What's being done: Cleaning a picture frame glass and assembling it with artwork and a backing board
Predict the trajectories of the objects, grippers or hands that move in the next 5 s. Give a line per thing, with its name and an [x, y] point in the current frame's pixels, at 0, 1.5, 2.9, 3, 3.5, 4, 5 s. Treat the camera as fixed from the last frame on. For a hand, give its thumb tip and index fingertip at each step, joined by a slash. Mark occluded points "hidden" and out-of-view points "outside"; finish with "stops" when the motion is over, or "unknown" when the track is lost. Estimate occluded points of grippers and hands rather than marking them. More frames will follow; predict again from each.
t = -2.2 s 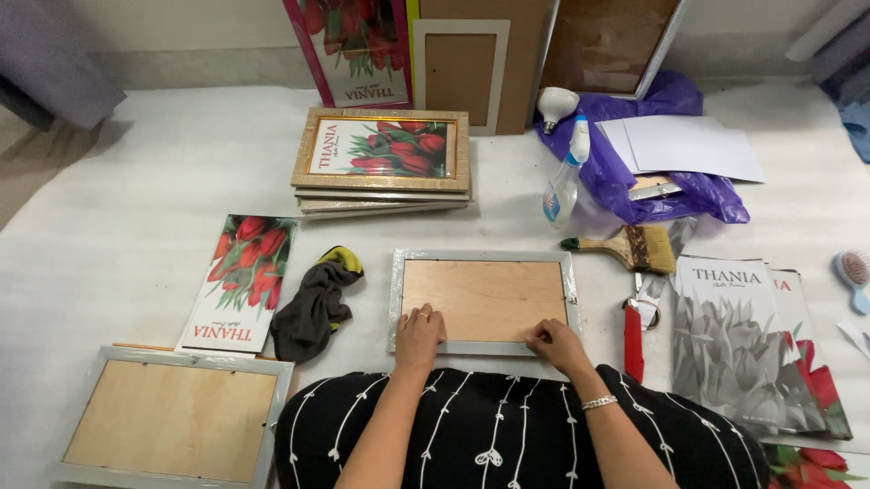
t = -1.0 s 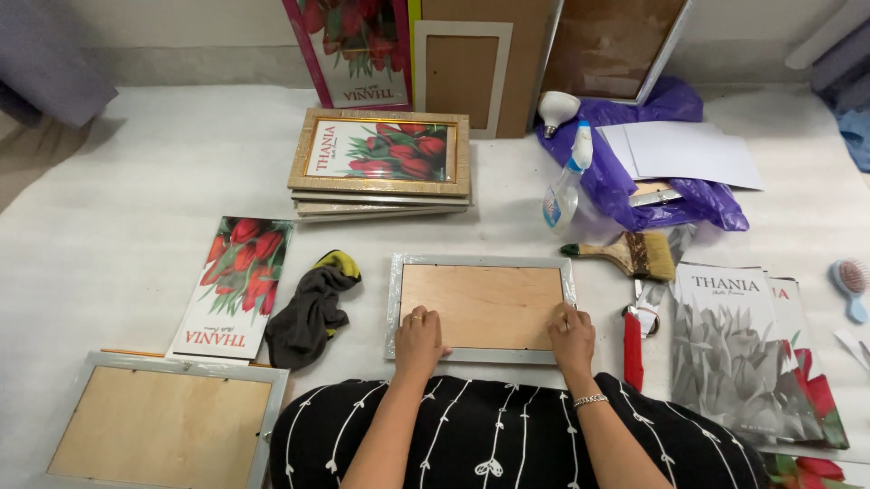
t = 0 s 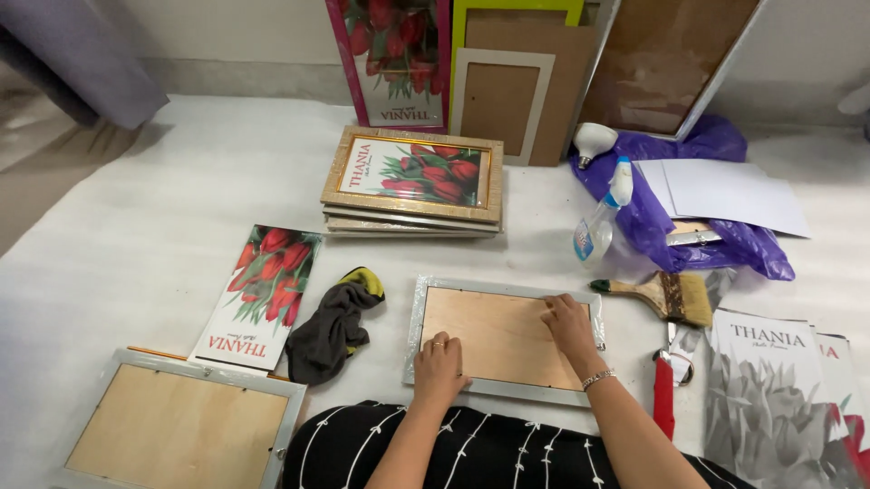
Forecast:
wide wooden paintbrush: [658, 293] [658, 293] [658, 293] [658, 293] [658, 293] [666, 293] [629, 367]
left hand: [466, 380]/[455, 347] [466, 379]/[453, 343] [469, 382]/[419, 334] [472, 379]/[415, 336] [444, 351]/[413, 332] [439, 349]/[405, 334] [419, 331]/[380, 325]
right hand: [546, 314]/[544, 300] [461, 298]/[461, 295] [427, 320]/[438, 323] [437, 308]/[440, 318] [662, 397]/[665, 395] [643, 305]/[638, 281] [627, 335]/[633, 338]

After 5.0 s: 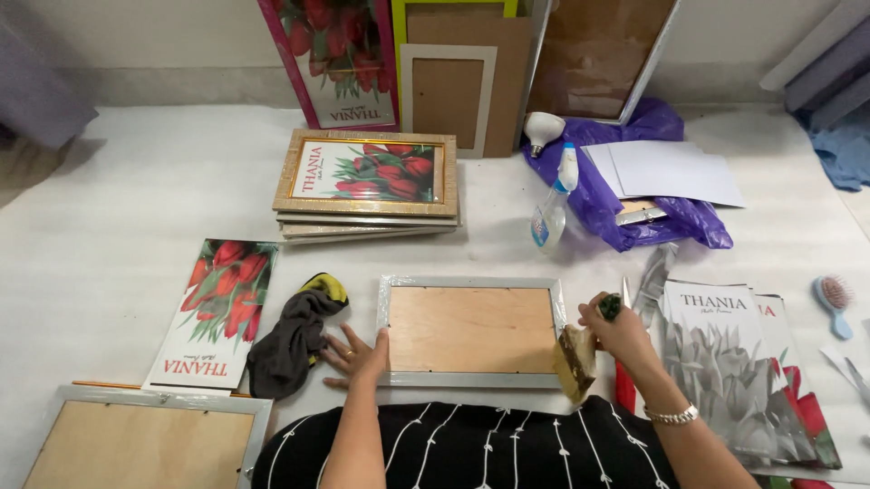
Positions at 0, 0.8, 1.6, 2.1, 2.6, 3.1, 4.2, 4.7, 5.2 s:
wide wooden paintbrush: [585, 342] [571, 256] [425, 338] [410, 335] [416, 304] [410, 277] [445, 292] [488, 294] [529, 334]
left hand: [383, 329]/[343, 327] [383, 326]/[342, 325] [360, 316]/[349, 322] [343, 322]/[349, 332] [347, 316]/[350, 331] [348, 319]/[349, 332] [359, 325]/[342, 330] stops
right hand: [579, 311]/[585, 314] [566, 242]/[571, 243] [399, 337]/[399, 325] [397, 292]/[407, 301] [400, 268]/[412, 277] [395, 281]/[405, 277] [445, 284]/[455, 280] [497, 287]/[502, 279] [530, 324]/[537, 318]

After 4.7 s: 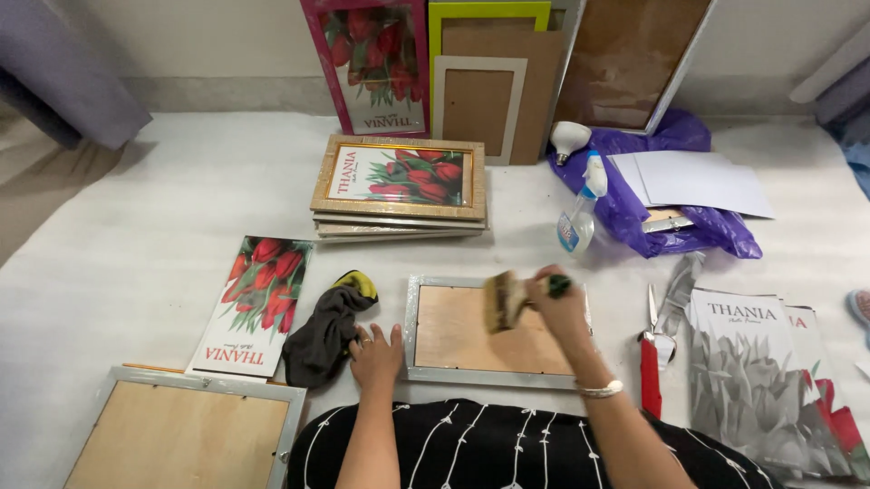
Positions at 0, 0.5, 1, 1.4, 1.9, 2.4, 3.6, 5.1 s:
wide wooden paintbrush: [518, 296] [557, 337] [436, 345] [613, 359] [593, 368] [576, 354] [491, 341] [426, 299]
right hand: [528, 288]/[533, 281] [560, 326]/[567, 320] [517, 322]/[524, 317] [586, 340]/[593, 335] [597, 357]/[606, 349] [586, 341]/[585, 337] [491, 328]/[492, 321] [425, 288]/[430, 282]

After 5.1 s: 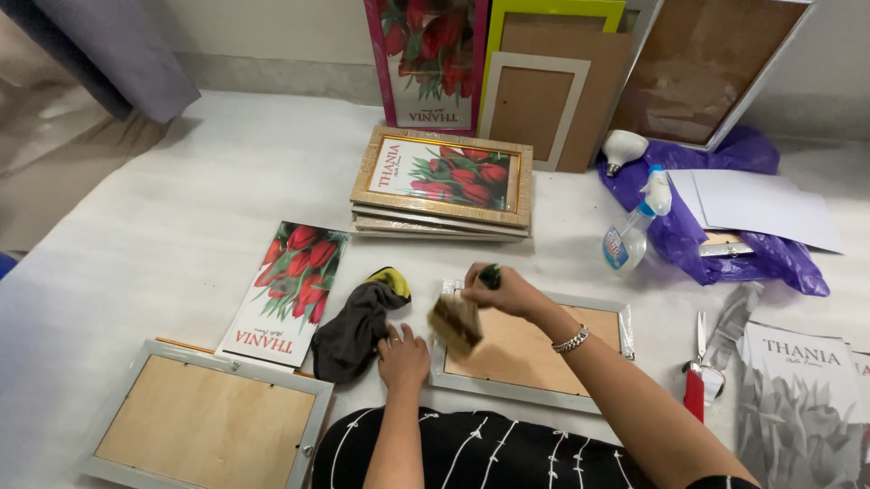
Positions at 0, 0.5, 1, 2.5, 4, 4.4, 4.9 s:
wide wooden paintbrush: [464, 310] [467, 325] [689, 320] [648, 391] [655, 357] [683, 323] [679, 349]
left hand: [417, 339]/[405, 328] [417, 340]/[404, 327] [416, 342]/[404, 328] [416, 342]/[402, 327] [420, 341]/[405, 328] [433, 349]/[419, 334] [441, 354]/[429, 341]
right hand: [464, 299]/[469, 292] [475, 307]/[479, 301] [665, 312]/[674, 312] [656, 378]/[659, 379] [657, 354]/[665, 349] [675, 353]/[669, 349] [667, 390]/[656, 373]

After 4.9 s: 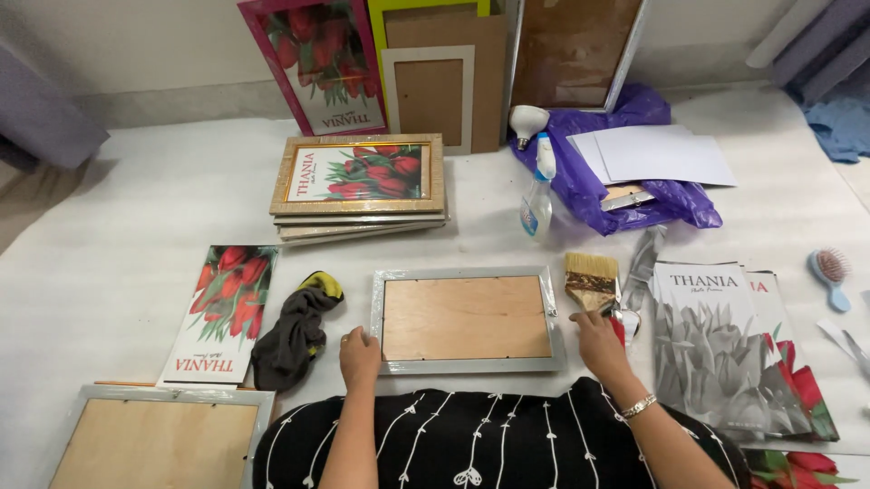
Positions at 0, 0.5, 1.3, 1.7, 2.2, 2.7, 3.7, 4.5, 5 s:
gold picture frame with grey rear and wooden backing: [465, 321] [470, 317] [474, 297] [473, 291] [468, 298] [466, 310] stops
wide wooden paintbrush: [593, 295] [592, 293] [592, 293] [592, 293] [592, 293] [592, 293] [591, 290] [583, 288] [561, 297]
left hand: [372, 341]/[362, 332] [376, 336]/[370, 328] [368, 308]/[360, 296] [369, 318]/[363, 302] [374, 315]/[372, 308] [378, 325]/[372, 325] [375, 332]/[351, 328] [371, 328]/[340, 327] [371, 328]/[342, 327]
right hand: [582, 333]/[571, 320] [561, 338]/[567, 317] [580, 315]/[579, 296] [556, 312]/[563, 293] [560, 319]/[560, 306] [544, 324]/[555, 317] [582, 334]/[596, 323] [575, 288]/[586, 282] [550, 281]/[563, 286]

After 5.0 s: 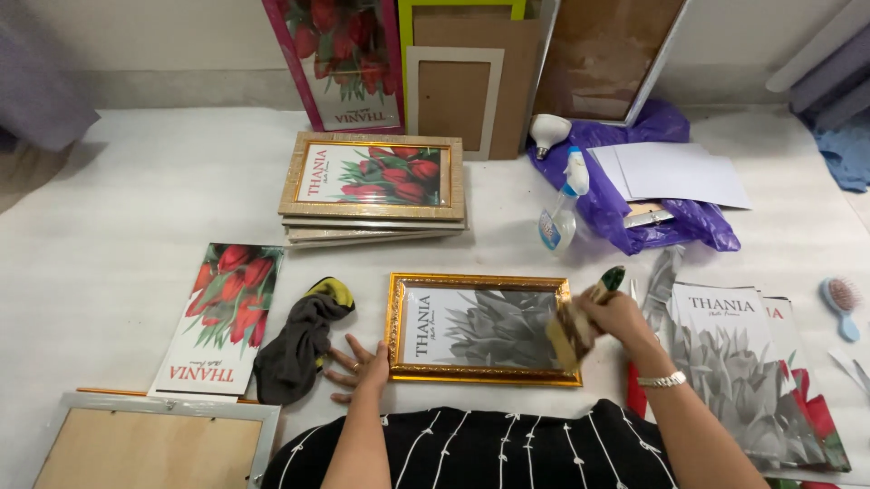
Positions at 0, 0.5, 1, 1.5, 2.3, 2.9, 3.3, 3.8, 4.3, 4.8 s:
wide wooden paintbrush: [582, 318] [571, 290] [575, 276] [554, 345] [425, 321] [413, 288] [410, 286] [565, 285] [562, 276] [506, 276]
left hand: [379, 340]/[346, 337] [377, 338]/[345, 335] [376, 340]/[344, 336] [375, 339]/[344, 335] [366, 326]/[345, 331] [370, 327]/[343, 334] stops
right hand: [576, 303]/[588, 309] [560, 277]/[576, 282] [567, 270]/[576, 273] [534, 351]/[541, 341] [414, 302]/[425, 309] [410, 267]/[419, 280] [412, 300]/[407, 286] [558, 294]/[563, 284] [547, 288]/[559, 287] [508, 288]/[504, 275]

